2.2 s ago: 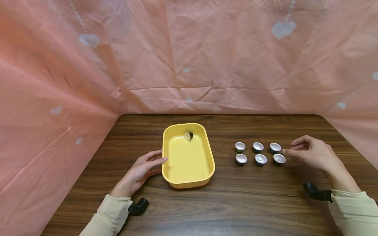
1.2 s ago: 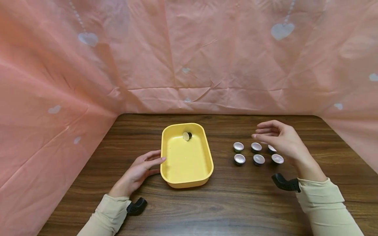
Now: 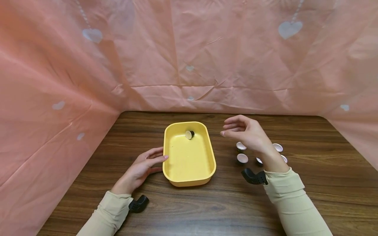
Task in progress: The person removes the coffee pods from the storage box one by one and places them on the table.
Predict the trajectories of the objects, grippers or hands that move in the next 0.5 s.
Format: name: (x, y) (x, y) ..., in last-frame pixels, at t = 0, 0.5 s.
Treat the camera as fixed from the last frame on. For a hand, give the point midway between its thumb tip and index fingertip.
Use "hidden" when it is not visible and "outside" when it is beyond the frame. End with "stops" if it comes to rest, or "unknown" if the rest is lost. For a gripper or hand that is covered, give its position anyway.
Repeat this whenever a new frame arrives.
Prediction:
right hand: (226, 128) (209, 126)

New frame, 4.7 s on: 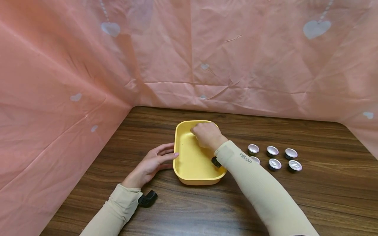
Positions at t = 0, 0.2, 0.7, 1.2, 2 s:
black coffee pod with silver lid: (197, 137) (197, 137) (194, 134) (190, 128) (192, 126)
right hand: (202, 136) (201, 135) (197, 136) (192, 129) (194, 128)

